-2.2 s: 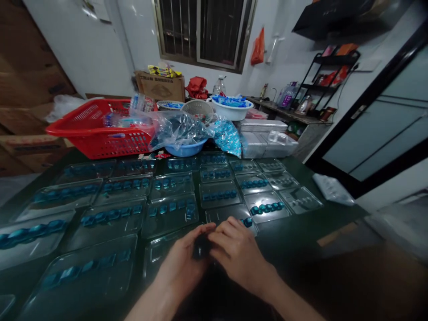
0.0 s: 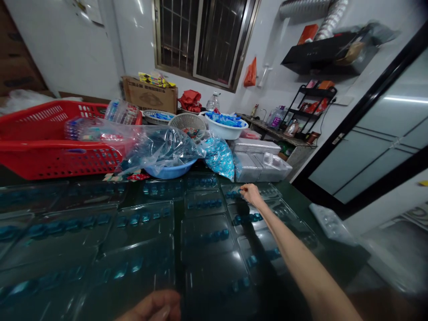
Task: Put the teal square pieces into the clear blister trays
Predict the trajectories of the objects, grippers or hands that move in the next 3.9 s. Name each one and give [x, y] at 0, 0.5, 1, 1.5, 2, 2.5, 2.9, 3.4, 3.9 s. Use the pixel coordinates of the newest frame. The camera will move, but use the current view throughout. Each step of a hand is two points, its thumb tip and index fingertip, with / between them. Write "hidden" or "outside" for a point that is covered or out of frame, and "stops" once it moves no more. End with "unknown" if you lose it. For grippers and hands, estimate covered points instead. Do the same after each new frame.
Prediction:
teal square piece: [241, 192] [237, 192] [230, 196] hidden hidden hidden hidden hidden hidden
right hand: [239, 189]/[241, 190] [236, 191]/[239, 192] [237, 193]/[239, 192] outside outside outside outside outside outside

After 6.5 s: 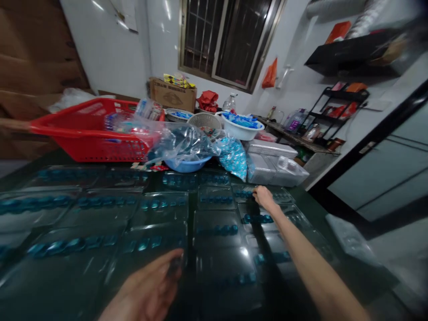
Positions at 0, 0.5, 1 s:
right hand: [254, 191]/[256, 190] [195, 292]/[190, 278] [191, 319]/[185, 319]

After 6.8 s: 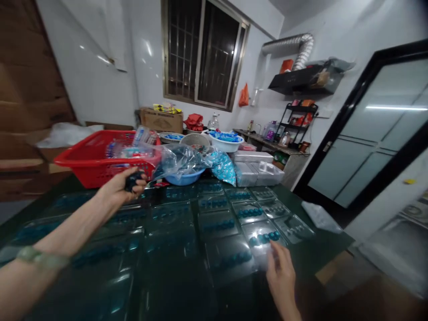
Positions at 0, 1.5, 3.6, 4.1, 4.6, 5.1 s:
handful of teal square pieces: [133, 181] hidden hidden hidden hidden [207, 301]
teal square piece: hidden [189, 304] hidden [289, 230] [286, 232] [288, 233]
left hand: [141, 170]/[146, 173] [191, 301]/[197, 308] unknown
right hand: [270, 254]/[270, 243] [199, 304]/[196, 304] unknown

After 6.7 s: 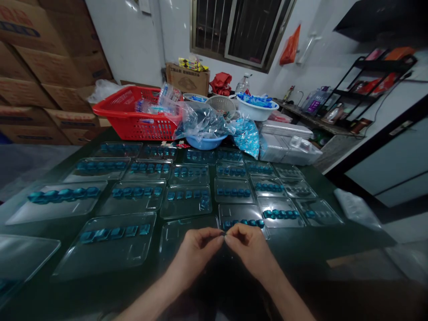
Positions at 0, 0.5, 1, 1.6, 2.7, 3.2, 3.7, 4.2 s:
handful of teal square pieces: hidden hidden [216, 262] [223, 263] [221, 242] stops
teal square piece: [225, 235] [226, 236] [228, 239] [241, 243] [325, 208] [315, 208] [314, 211] [322, 213]
left hand: [223, 237]/[226, 235] [226, 238]/[229, 244] [229, 240]/[229, 246] [236, 240]/[234, 246] [227, 225]/[232, 226] unknown
right hand: [228, 237]/[228, 244] [230, 239]/[231, 246] [238, 246]/[232, 235] [248, 253]/[245, 245] [328, 202]/[327, 206] [315, 203]/[317, 207] [314, 207]/[317, 213] [281, 224]/[275, 212]

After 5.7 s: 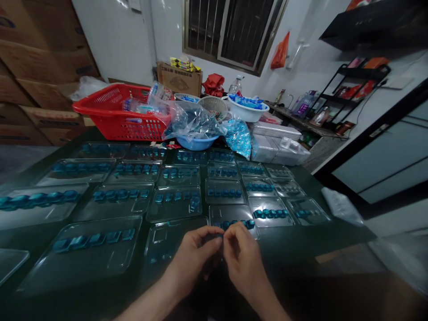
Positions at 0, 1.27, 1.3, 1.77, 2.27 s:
handful of teal square pieces: [209, 263] [203, 251] [202, 250] [201, 249] [210, 261]
teal square piece: [223, 235] [217, 227] [216, 226] [216, 228] [225, 239]
left hand: [222, 238]/[224, 233] [212, 224]/[213, 234] [211, 223]/[212, 233] [211, 225]/[211, 231] [222, 235]/[221, 248]
right hand: [229, 239]/[228, 244] [238, 235]/[232, 227] [237, 238]/[231, 231] [225, 256]/[219, 251] [236, 252]/[228, 237]

